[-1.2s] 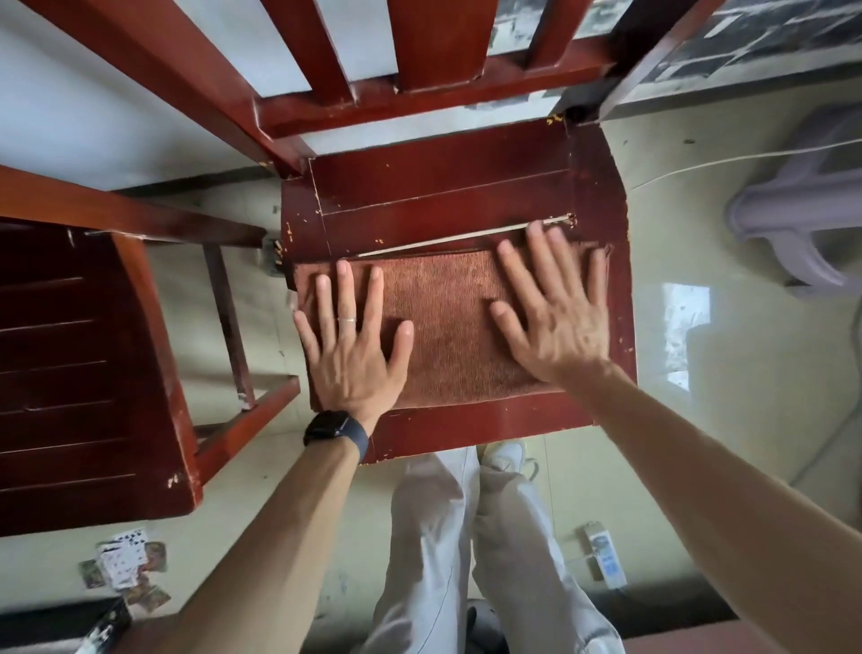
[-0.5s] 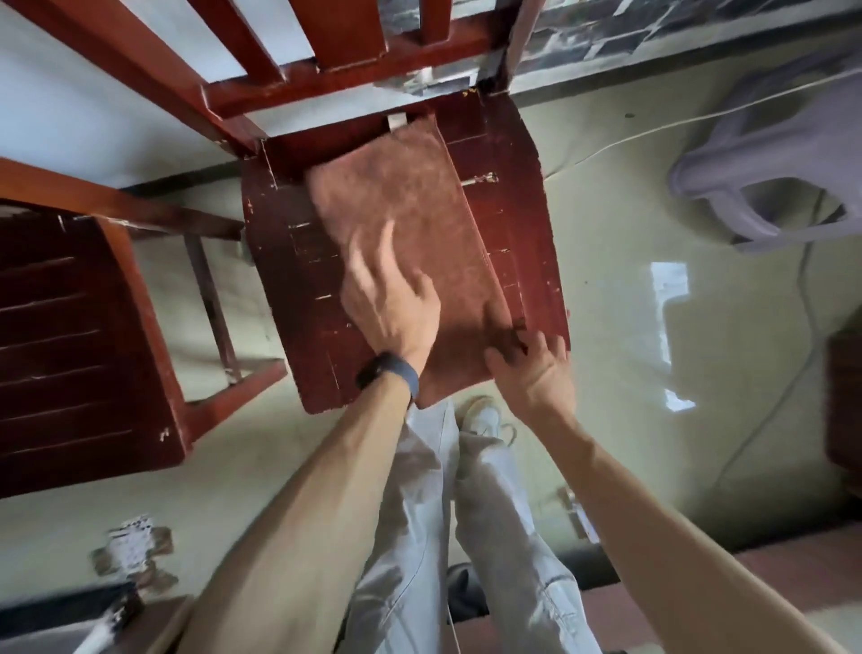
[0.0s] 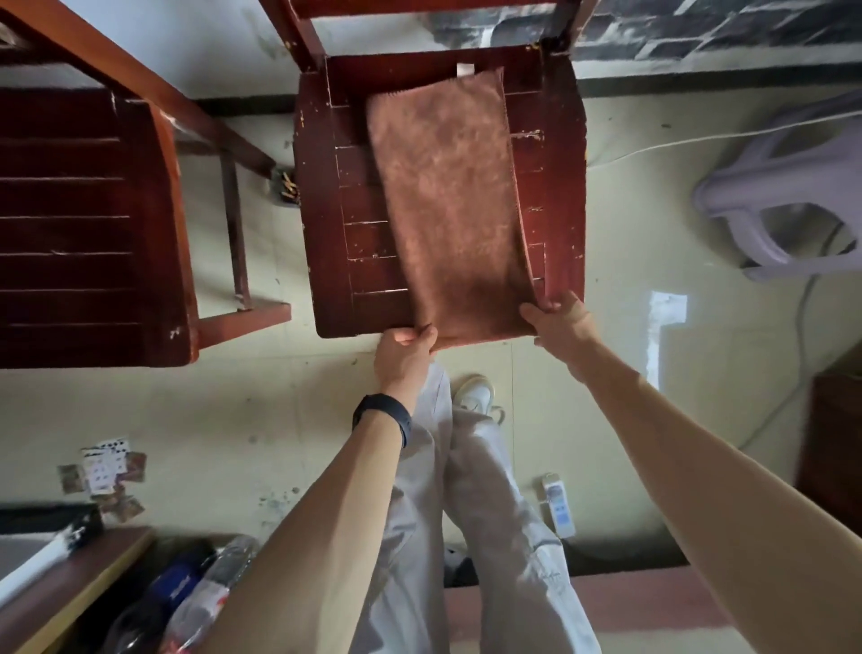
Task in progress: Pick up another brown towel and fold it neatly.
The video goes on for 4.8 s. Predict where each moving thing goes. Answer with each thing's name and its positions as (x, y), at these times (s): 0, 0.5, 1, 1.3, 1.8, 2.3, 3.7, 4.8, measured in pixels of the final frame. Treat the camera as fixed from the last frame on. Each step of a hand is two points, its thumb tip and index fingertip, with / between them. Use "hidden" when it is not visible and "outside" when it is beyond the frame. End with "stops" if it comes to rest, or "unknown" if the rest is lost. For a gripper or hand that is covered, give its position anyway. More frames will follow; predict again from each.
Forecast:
brown towel: (451, 209) (452, 308) (450, 248) (451, 250) (451, 242) (447, 233) (448, 249) outside
left hand: (437, 326)/(433, 338) (391, 401)/(401, 389) (395, 269)/(384, 296) (387, 196)/(389, 219) (390, 181)/(382, 203) (438, 223)/(423, 184) (398, 232)/(388, 235) (656, 180)/outside
right hand: (518, 303)/(538, 307) (521, 397)/(529, 391) (517, 267)/(515, 284) (523, 198)/(518, 212) (519, 187)/(518, 212) (469, 210)/(481, 180) (493, 236)/(505, 228) unknown

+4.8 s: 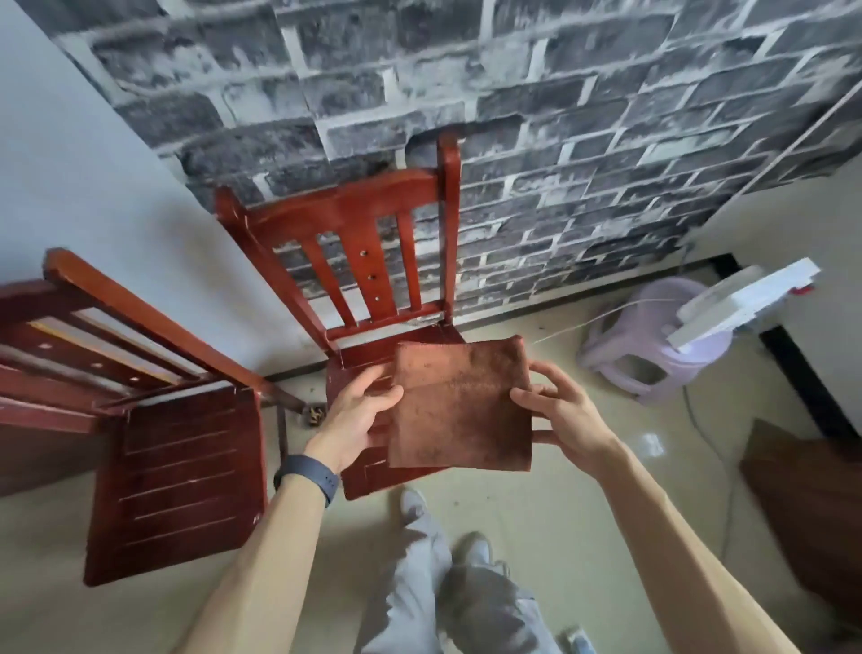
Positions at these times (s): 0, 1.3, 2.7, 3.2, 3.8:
brown towel: (461, 405) outside outside outside outside
left hand: (406, 390)/(403, 365) outside outside outside outside
right hand: (514, 397)/(513, 370) outside outside outside outside

